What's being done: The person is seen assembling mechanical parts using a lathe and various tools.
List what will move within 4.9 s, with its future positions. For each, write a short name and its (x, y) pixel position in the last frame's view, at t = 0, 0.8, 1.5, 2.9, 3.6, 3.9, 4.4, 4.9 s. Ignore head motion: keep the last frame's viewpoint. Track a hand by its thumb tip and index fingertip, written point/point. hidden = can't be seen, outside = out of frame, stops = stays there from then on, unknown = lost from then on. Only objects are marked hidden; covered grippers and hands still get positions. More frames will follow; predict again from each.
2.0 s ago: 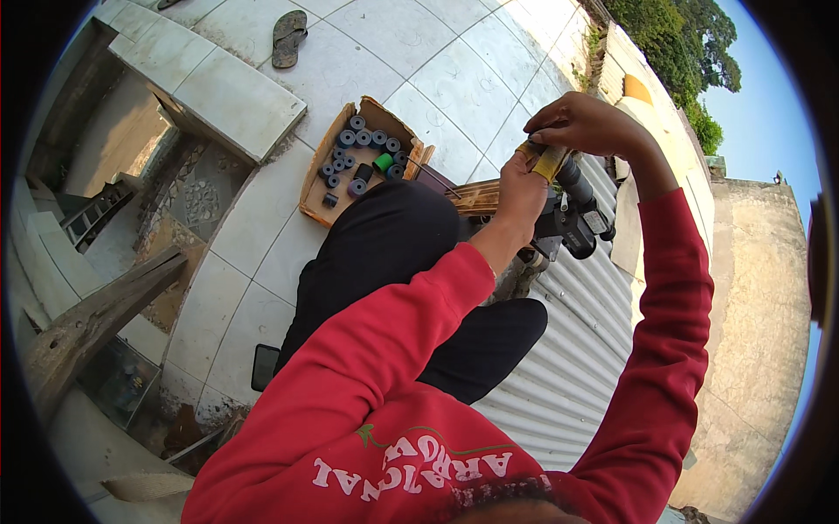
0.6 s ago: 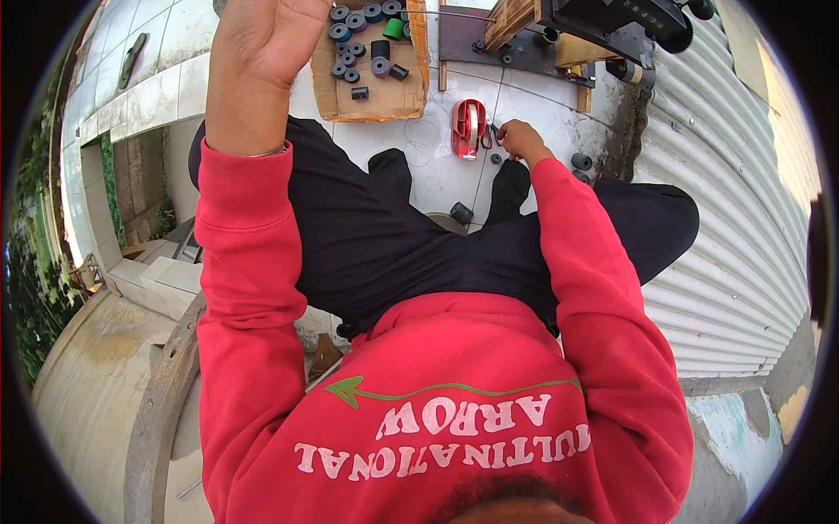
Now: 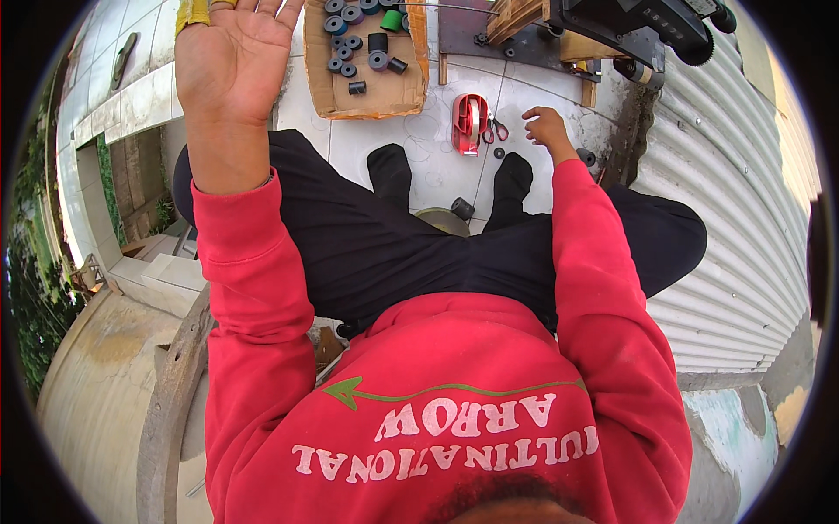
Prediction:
small dark metal nut: hidden hidden (657, 98) outside outside outside hidden hidden
right hand: (527, 126)/(520, 116) (476, 82)/(481, 81) (672, 114)/(651, 79) outside outside outside outside outside

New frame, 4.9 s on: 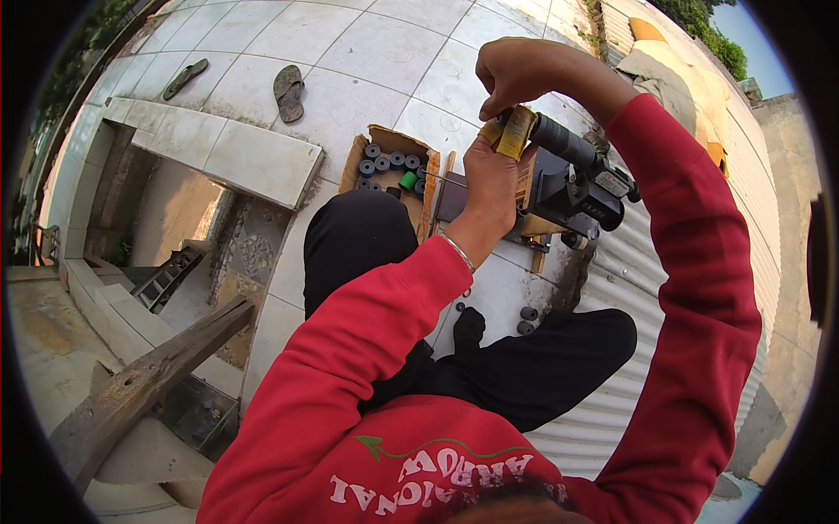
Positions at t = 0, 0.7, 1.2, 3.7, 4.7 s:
left hand: (518, 142)/(513, 117) (518, 142)/(513, 116) (522, 141)/(517, 118) (562, 122)/(551, 110) (505, 117)/(526, 102)
right hand: (489, 117)/(507, 98) (484, 113)/(506, 94) (491, 108)/(509, 99) (546, 109)/(548, 97) (507, 99)/(509, 100)

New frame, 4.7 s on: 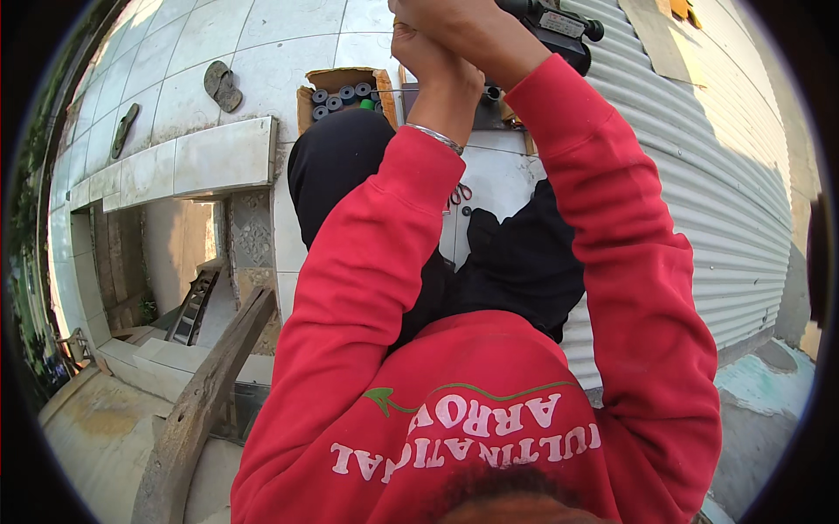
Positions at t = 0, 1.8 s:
left hand: (408, 0)/outside (355, 45)/(364, 35)
right hand: outside (555, 300)/(562, 294)

